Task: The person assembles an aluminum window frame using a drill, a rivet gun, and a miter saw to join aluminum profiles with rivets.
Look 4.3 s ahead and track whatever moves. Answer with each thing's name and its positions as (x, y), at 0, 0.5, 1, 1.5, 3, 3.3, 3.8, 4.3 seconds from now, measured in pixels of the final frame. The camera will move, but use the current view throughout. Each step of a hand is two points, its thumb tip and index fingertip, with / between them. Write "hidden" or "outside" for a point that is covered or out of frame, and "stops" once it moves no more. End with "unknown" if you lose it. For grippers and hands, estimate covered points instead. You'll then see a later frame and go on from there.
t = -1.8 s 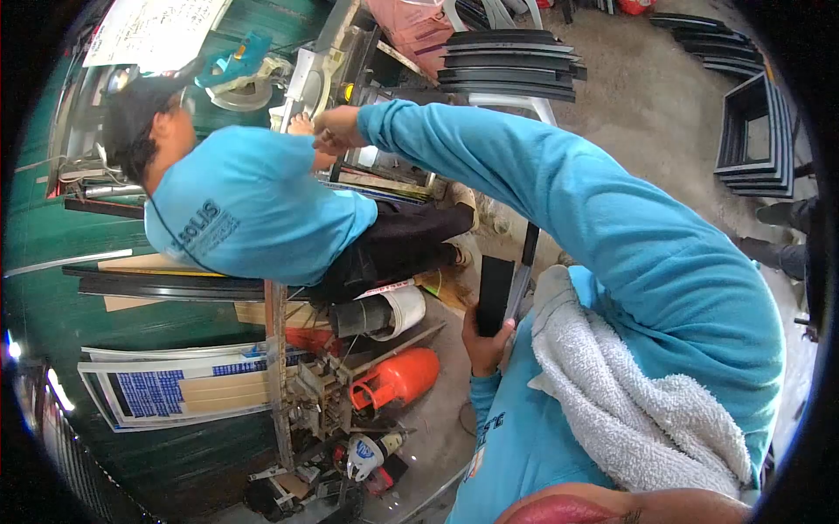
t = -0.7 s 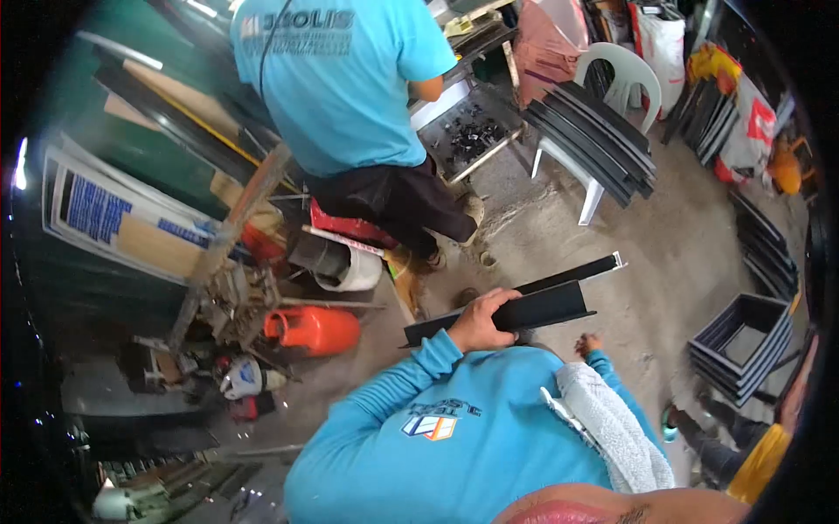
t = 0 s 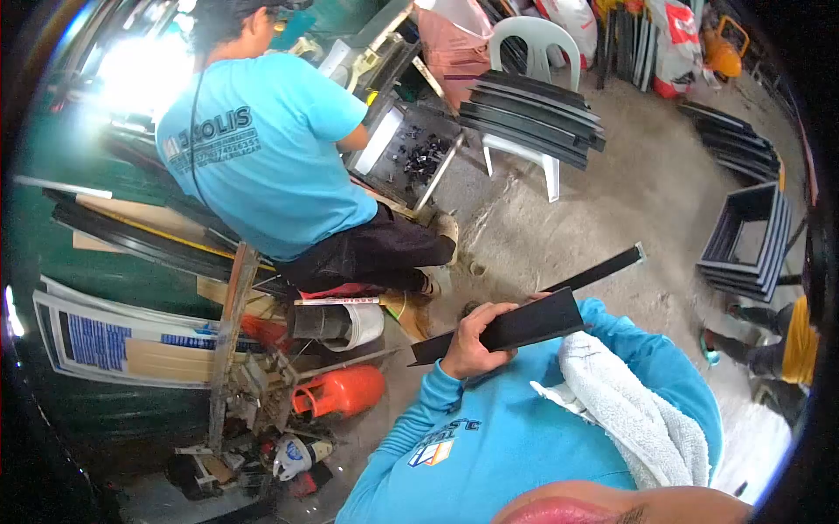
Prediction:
three-sided black aluminum window frame: (527, 318) (542, 299) (538, 295) (525, 297) (469, 349) (473, 338) (463, 389) (459, 367)
left hand: (511, 349)/(515, 307) (503, 323)/(492, 292) (449, 436)/(447, 438) (454, 440)/(451, 440) (400, 388)/(370, 328) (324, 411)/(299, 359) (298, 405)/(303, 382) (338, 418)/(338, 396)
right hand: (531, 320)/(526, 312) (501, 351)/(483, 324) (505, 331)/(489, 299) (503, 343)/(481, 311) (621, 242)/(637, 220) (619, 219)/(614, 188) (581, 287)/(539, 232) (485, 469)/(434, 437)

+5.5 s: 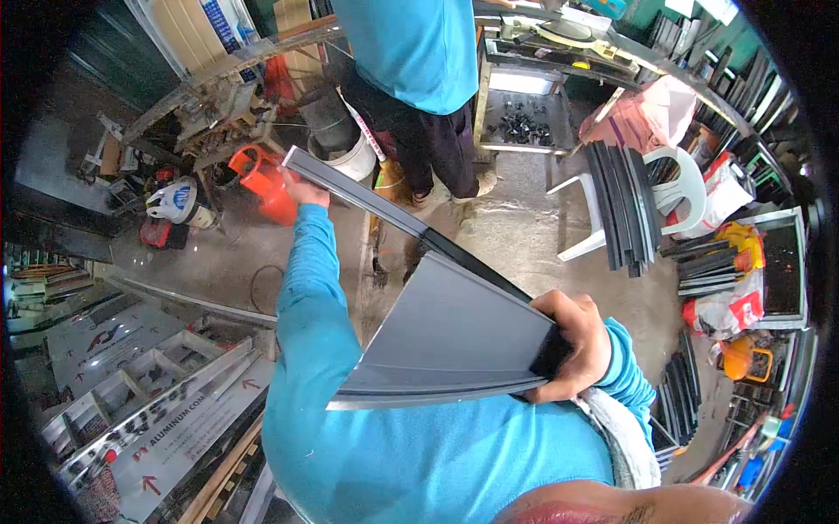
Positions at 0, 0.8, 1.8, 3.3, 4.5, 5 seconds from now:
three-sided black aluminum window frame: (478, 269) (461, 268) (314, 206) (353, 210) (387, 257) (420, 242)
left hand: (277, 169)/(299, 156) (314, 153)/(333, 148) (285, 147)/(303, 146) (280, 144)/(297, 141) (267, 114)/(288, 110) (262, 120)/(278, 114)
right hand: (526, 389)/(526, 319) (529, 364)/(545, 311) (358, 294)/(377, 247) (388, 298)/(404, 248) (453, 321)/(488, 277) (476, 312)/(496, 266)

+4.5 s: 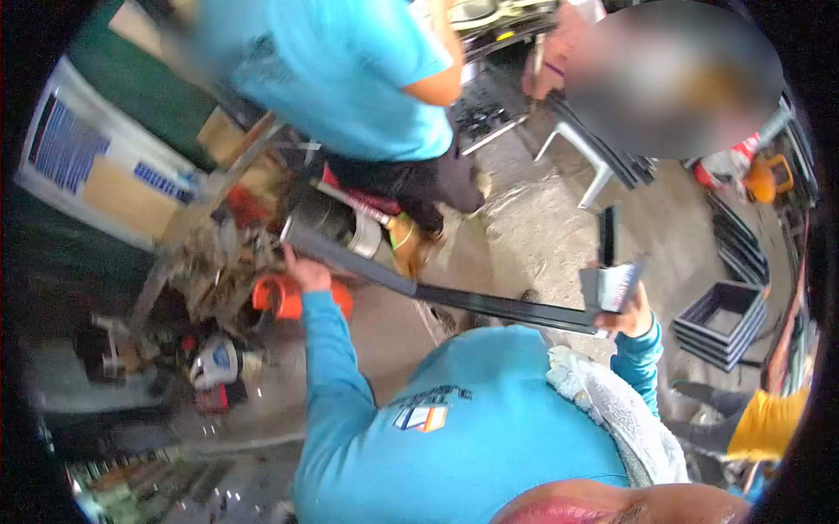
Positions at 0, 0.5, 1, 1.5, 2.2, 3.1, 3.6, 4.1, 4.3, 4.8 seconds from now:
three-sided black aluminum window frame: (505, 309) (521, 279) (498, 253) (421, 213) (403, 125) (387, 104) (387, 120) stops
short white aluminum bar: hidden hidden hidden hidden hidden (398, 23) (377, 27) outside (391, 0) (409, 2)
left hand: (283, 244)/(298, 229) (284, 253)/(295, 238) (266, 223)/(270, 223) (261, 164)/(261, 170) (281, 120)/(264, 118) (389, 31)/(380, 31) (354, 45)/(353, 38) (360, 20)/(363, 20) (366, 21)/(374, 19) (381, 30)/(394, 29)
right hand: (597, 324)/(596, 273) (609, 306)/(600, 262) (568, 288)/(565, 253) (491, 248)/(505, 206) (515, 129)/(525, 116) (508, 103)/(515, 107) (522, 113)/(519, 116) (512, 119)/(515, 122) (514, 115)/(517, 116) (519, 131)/(519, 132)

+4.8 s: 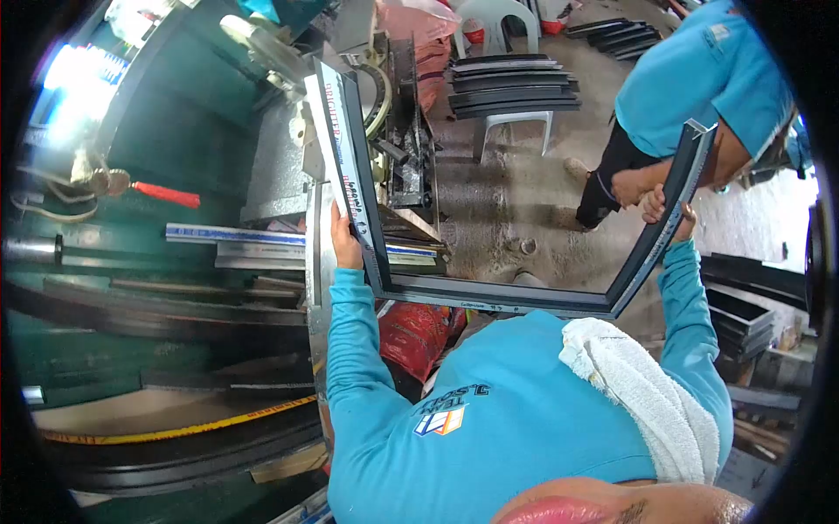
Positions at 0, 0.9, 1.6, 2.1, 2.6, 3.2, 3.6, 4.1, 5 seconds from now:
three-sided black aluminum window frame: (498, 299) (445, 311) (461, 285) (453, 286) (428, 286) (415, 288) (425, 288) (435, 293) (426, 291)
left hand: (339, 212)/(342, 195) (333, 199)/(312, 198) (332, 185)/(308, 176) (332, 176)/(312, 154) (331, 176)/(312, 154) (329, 177)/(311, 156) (330, 170)/(306, 152) (333, 162)/(312, 151) (334, 162)/(313, 152)
right hand: (687, 207)/(664, 199) (569, 167)/(556, 183) (563, 118)/(554, 137) (566, 111)/(556, 131) (508, 62)/(510, 51) (320, 144)/(334, 150) (316, 147)/(332, 146) (319, 148)/(343, 137) (339, 153)/(347, 139)

